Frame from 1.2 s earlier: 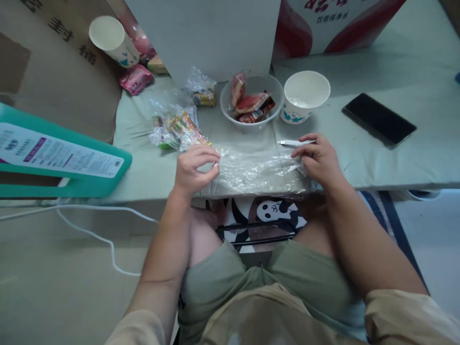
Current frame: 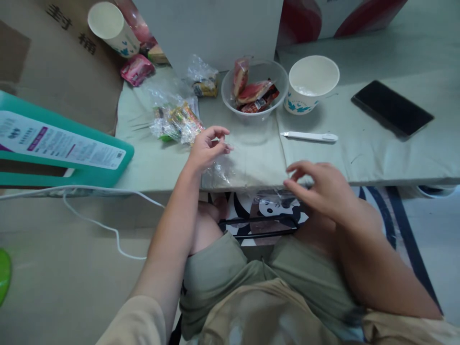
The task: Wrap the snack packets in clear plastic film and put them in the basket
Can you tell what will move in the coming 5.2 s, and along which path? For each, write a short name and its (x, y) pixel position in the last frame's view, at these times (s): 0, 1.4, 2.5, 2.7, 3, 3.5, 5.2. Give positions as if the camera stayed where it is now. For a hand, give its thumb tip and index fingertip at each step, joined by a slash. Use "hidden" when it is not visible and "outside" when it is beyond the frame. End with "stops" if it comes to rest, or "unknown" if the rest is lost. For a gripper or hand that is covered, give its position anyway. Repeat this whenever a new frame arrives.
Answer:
clear plastic film sheet: (234, 169) (253, 149) (240, 163) (250, 154) (244, 155) (249, 155) (315, 83)
left hand: (226, 144)/(228, 135) (235, 145)/(238, 146) (237, 146)/(230, 119) (240, 150)/(244, 143) (239, 146)/(240, 145) (231, 144)/(233, 150) (319, 76)/(334, 65)
right hand: (281, 182)/(281, 172) (272, 143)/(263, 137) (252, 159)/(252, 139) (258, 146)/(260, 145) (255, 152)/(260, 145) (275, 132)/(271, 145) (286, 126)/(286, 124)

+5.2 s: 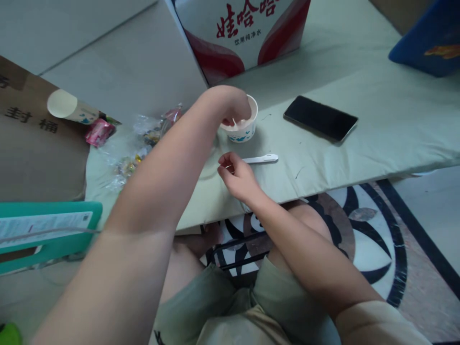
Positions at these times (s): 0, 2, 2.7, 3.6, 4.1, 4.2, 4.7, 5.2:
white utility knife: (259, 159) (259, 159) (259, 159) (251, 161) (209, 177) (211, 175) (235, 186) (261, 156)
bundle of yellow snack bars: (131, 165) (181, 199) (184, 208) (175, 190) (179, 186) (179, 186) (175, 189) (180, 194)
clear plastic film sheet: (128, 161) (188, 189) (195, 194) (195, 181) (198, 178) (199, 177) (196, 178) (202, 182)
left hand: (240, 115)/(245, 108) (194, 211)/(177, 201) (203, 207)/(197, 170) (182, 178)/(198, 180) (204, 186)/(193, 183) (203, 187)/(192, 183) (195, 186)/(183, 181) (191, 184)/(186, 178)
right hand: (218, 169)/(220, 167) (196, 195)/(185, 170) (197, 195)/(190, 190) (244, 173)/(245, 167) (200, 189)/(203, 185) (205, 186)/(206, 181) (229, 193)/(233, 193) (251, 169)/(248, 159)

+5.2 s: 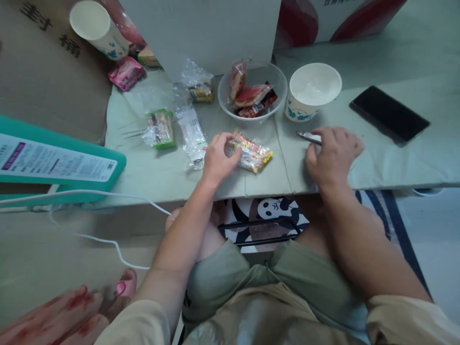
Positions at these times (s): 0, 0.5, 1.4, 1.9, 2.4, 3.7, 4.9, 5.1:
bundle of yellow snack bars: (252, 151) (251, 161) (251, 161) (244, 156) (245, 170) (259, 41) (249, 92) (249, 92)
clear plastic film sheet: (249, 150) (255, 169) (252, 169) (256, 149) (247, 147) (257, 169) (247, 177) (252, 179)
left hand: (240, 149)/(235, 142) (218, 144)/(214, 147) (226, 147)/(227, 151) (231, 129)/(232, 138) (212, 116)/(217, 126) (232, 120)/(233, 131) (238, 137)/(239, 145) (239, 148)/(239, 146)
right hand: (310, 147)/(308, 136) (306, 151)/(300, 152) (281, 179)/(281, 186) (252, 162)/(238, 155) (255, 169)/(249, 165) (244, 66)/(252, 44) (255, 160)/(257, 134) (274, 146)/(270, 147)

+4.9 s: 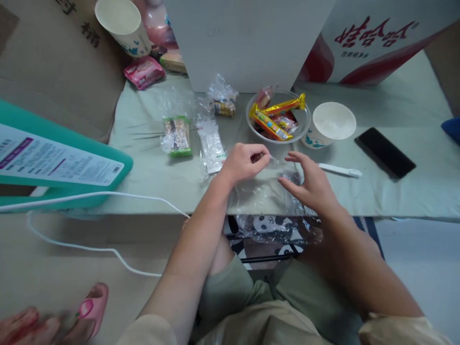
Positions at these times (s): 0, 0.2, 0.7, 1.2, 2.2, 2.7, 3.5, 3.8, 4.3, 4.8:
clear plastic film sheet: (273, 196) (273, 198) (285, 183) (293, 189) (284, 179) (276, 183) (262, 178) (265, 179) (268, 181) (273, 180)
left hand: (269, 157)/(267, 164) (265, 167)/(264, 164) (254, 143)/(250, 147) (270, 169)/(259, 160) (245, 143)/(239, 148) (246, 149)/(238, 160) (243, 160)/(239, 133) (241, 160)/(237, 132) (245, 158)/(241, 137) (257, 160)/(245, 139)
right hand: (279, 180)/(283, 156) (296, 168)/(290, 168) (327, 168)/(328, 166) (350, 154)/(349, 160) (334, 161)/(334, 165) (321, 165)/(327, 152) (289, 184)/(290, 166) (298, 173)/(291, 172) (293, 202)/(284, 191) (284, 202)/(276, 185)

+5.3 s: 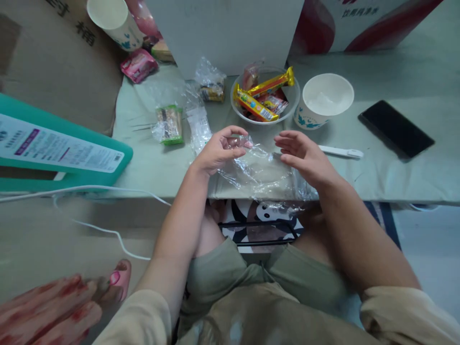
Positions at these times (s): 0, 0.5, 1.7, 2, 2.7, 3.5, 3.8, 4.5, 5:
clear plastic film sheet: (262, 174) (258, 169) (265, 182) (264, 184) (264, 167) (266, 165) (263, 169) (265, 150) (266, 150)
left hand: (250, 153)/(246, 137) (237, 130)/(236, 132) (262, 156)/(256, 152) (260, 157)/(252, 153) (260, 163)/(263, 154) (247, 146)/(249, 155) (256, 150)/(249, 155) (253, 148)/(253, 141) (242, 149)/(240, 139)
right hand: (274, 159)/(275, 137) (272, 143)/(267, 155) (275, 159)/(267, 151) (278, 153)/(284, 155) (279, 150)/(289, 138) (291, 151)/(283, 158) (275, 159)/(279, 153) (281, 155)/(284, 145) (287, 151)/(296, 142)

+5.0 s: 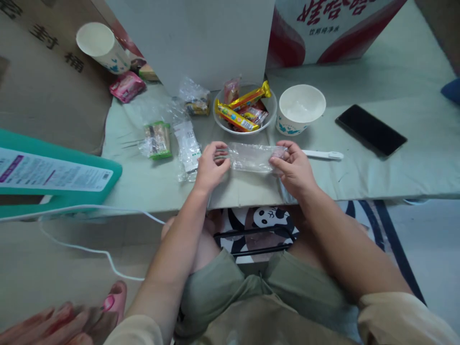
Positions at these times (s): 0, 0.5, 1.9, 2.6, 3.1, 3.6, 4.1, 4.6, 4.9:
clear plastic film sheet: (252, 158) (257, 167) (311, 109) stops
white snack packet in clear film: (188, 146) (188, 146) (188, 146) (193, 150) (197, 152) (207, 163) (219, 167) stops
left hand: (228, 159)/(225, 150) (261, 161)/(259, 152) (287, 98)/(289, 99) (211, 173)/(214, 164) (207, 174)/(205, 182) (204, 181)/(214, 169) (227, 193)/(232, 184) (224, 182)/(232, 185) (221, 190)/(225, 178)
right hand: (269, 158)/(278, 149) (267, 158)/(260, 163) (285, 133)/(275, 144) (235, 168)/(231, 172) (225, 178)/(216, 168) (225, 181)/(226, 184) (232, 177)/(227, 178) (230, 196)/(224, 182) (226, 180)/(229, 183)

